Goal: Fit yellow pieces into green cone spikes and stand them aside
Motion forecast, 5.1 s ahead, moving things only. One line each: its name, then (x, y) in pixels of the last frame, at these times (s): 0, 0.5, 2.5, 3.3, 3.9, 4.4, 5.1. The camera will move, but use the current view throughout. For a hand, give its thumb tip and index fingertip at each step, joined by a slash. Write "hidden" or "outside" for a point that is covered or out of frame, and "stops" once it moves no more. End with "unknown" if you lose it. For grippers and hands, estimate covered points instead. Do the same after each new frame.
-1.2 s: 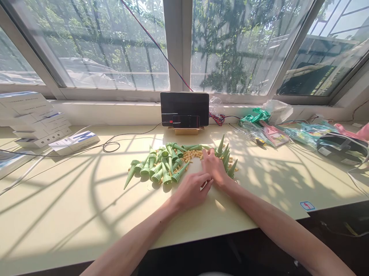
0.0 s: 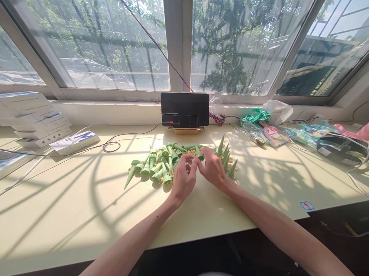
green cone spike: (199, 153) (191, 154) (183, 154) (187, 154) (191, 156) (191, 156) (188, 158)
left hand: (196, 160)/(195, 162) (195, 158)/(190, 157) (190, 157)/(182, 148) (192, 158)/(185, 151) (197, 163)/(191, 154) (196, 164)/(191, 154) (189, 159)/(191, 159)
right hand: (197, 157)/(198, 152) (193, 162)/(191, 155) (203, 161)/(199, 152) (205, 162)/(199, 156) (204, 162)/(200, 162) (201, 162)/(197, 163) (193, 162)/(194, 162)

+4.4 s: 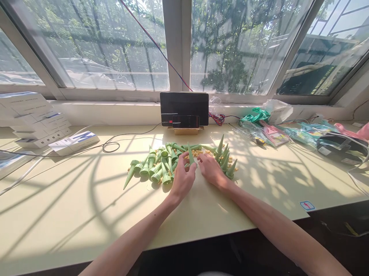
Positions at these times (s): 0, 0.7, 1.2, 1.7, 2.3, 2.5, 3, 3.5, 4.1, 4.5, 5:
small yellow piece: (198, 159) (193, 161) (194, 159) (197, 157) (197, 157) (195, 158) (193, 161) stops
left hand: (196, 164)/(191, 154) (188, 159)/(190, 159) (195, 156)/(189, 160) (192, 154)/(192, 161) (184, 152)/(187, 160) (186, 153)/(188, 161) (188, 153)/(189, 162) stops
right hand: (201, 162)/(197, 163) (193, 162)/(194, 162) (193, 158)/(196, 159) (195, 155)/(197, 154) (196, 155)/(197, 155) (194, 157)/(196, 156) (192, 160)/(194, 158) (191, 160)/(192, 157) (190, 161)/(192, 158) stops

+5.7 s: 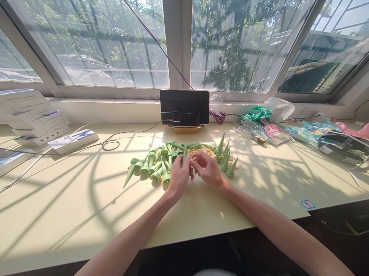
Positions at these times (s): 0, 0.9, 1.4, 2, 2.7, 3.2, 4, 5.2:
right hand: (190, 162)/(191, 161) (193, 156)/(196, 165) (192, 157)/(196, 167) (192, 157)/(197, 167) (192, 158)/(197, 168) (192, 159)/(196, 168) (193, 156)/(200, 168) (193, 159)/(199, 170)

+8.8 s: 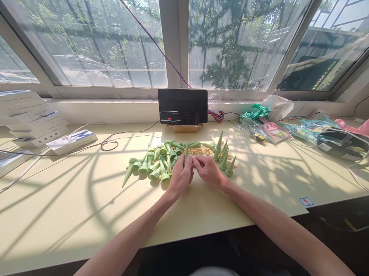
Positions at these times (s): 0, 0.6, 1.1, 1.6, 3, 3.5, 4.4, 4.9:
left hand: (192, 155)/(189, 165) (193, 155)/(190, 165) (194, 155)/(191, 164) (191, 153)/(191, 163) (192, 154)/(193, 163) (191, 154)/(194, 159) (192, 154)/(193, 161) (193, 154)/(195, 158)

